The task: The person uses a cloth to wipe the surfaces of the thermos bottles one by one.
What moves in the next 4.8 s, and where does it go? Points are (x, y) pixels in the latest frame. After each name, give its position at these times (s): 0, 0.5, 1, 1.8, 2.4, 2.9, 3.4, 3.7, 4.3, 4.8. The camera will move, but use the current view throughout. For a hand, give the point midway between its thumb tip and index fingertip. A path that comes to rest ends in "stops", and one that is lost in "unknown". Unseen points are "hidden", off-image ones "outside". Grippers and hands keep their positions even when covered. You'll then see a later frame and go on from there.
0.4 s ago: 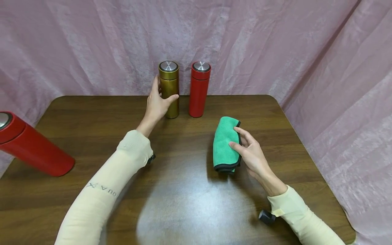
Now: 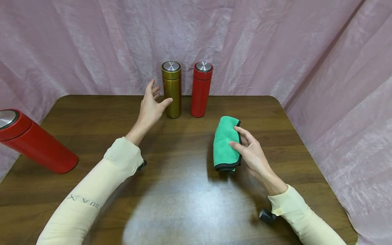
red thermos bottle: (38, 144) (38, 144) (38, 144) (38, 144) (38, 144) (34, 143) (50, 141) (58, 139) (107, 135) (145, 134)
left hand: (161, 89) (143, 104) (120, 127) (57, 157) (19, 148) (34, 140) unknown

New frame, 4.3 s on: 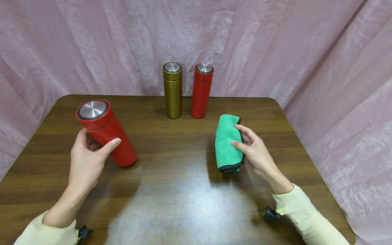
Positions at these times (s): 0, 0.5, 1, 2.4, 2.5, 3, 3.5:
red thermos bottle: (109, 135) (146, 134) (173, 136) stops
green cloth with black trim: (228, 144) (228, 144) (230, 145) (214, 142) (208, 141) (202, 127) (209, 134)
left hand: (111, 133) (146, 130) (172, 132) (175, 134) stops
right hand: (231, 133) (231, 133) (233, 134) (213, 126) (206, 123) (197, 112) (201, 120)

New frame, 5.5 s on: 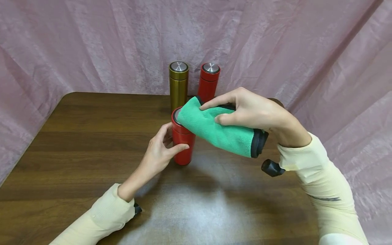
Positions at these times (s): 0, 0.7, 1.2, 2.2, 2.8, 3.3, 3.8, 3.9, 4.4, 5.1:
green cloth with black trim: (221, 129) (206, 116) (214, 112) (212, 123) (212, 114) (221, 102) (213, 112) (211, 115) (207, 129) (205, 151)
right hand: (209, 115) (194, 103) (203, 101) (200, 109) (200, 101) (214, 87) (214, 101) (212, 105) (205, 118) (198, 138)

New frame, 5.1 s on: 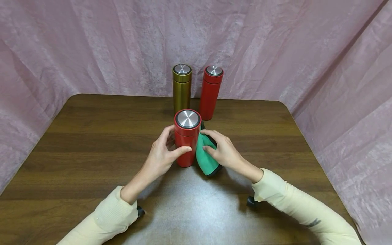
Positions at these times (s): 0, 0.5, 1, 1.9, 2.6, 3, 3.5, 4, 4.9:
red thermos bottle: (186, 140) (187, 139) (187, 139) (186, 140) (186, 139) (187, 139) (186, 139) (184, 133) (181, 130)
green cloth with black trim: (208, 153) (208, 162) (216, 149) (211, 130) (207, 148) (206, 159) (207, 163) (218, 149) (206, 118)
left hand: (184, 137) (184, 137) (184, 137) (184, 137) (184, 137) (184, 137) (184, 137) (181, 126) (179, 120)
right hand: (200, 140) (199, 147) (205, 131) (211, 119) (204, 137) (200, 145) (200, 148) (212, 136) (204, 113)

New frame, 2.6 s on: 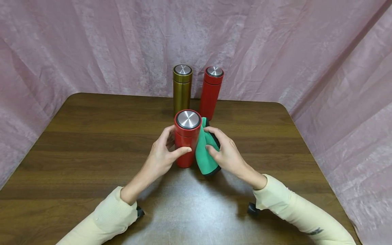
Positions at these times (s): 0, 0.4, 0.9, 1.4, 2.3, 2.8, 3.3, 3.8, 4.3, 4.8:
red thermos bottle: (186, 140) (187, 140) (186, 139) (184, 134) (181, 130) (181, 129) (180, 129) (180, 129) stops
green cloth with black trim: (207, 148) (206, 160) (207, 164) (218, 149) (206, 119) (199, 129) (201, 146) (207, 169) (215, 165) (219, 138)
left hand: (184, 137) (184, 137) (184, 137) (181, 127) (179, 120) (178, 120) (176, 120) (176, 120) (177, 121) (180, 122)
right hand: (204, 137) (200, 146) (199, 149) (212, 136) (205, 114) (197, 125) (198, 141) (201, 162) (204, 154) (209, 124)

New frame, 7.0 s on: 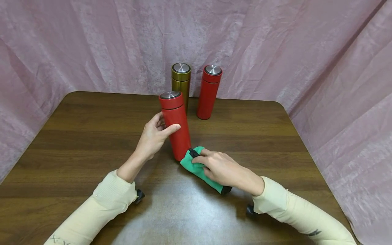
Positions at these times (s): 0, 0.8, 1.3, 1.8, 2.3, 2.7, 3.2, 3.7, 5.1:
red thermos bottle: (176, 127) (166, 123) (146, 110) (138, 108) (142, 113) (147, 116) (146, 116) (145, 114) (144, 117)
green cloth with black trim: (204, 169) (211, 174) (216, 162) (205, 160) (194, 159) (197, 146) (200, 138) (191, 156) (193, 158)
left hand: (173, 118) (161, 115) (140, 104) (129, 102) (131, 106) (134, 108) stops
right hand: (197, 164) (202, 162) (213, 150) (207, 150) (198, 155) (200, 141) (202, 131) (193, 146) (194, 149)

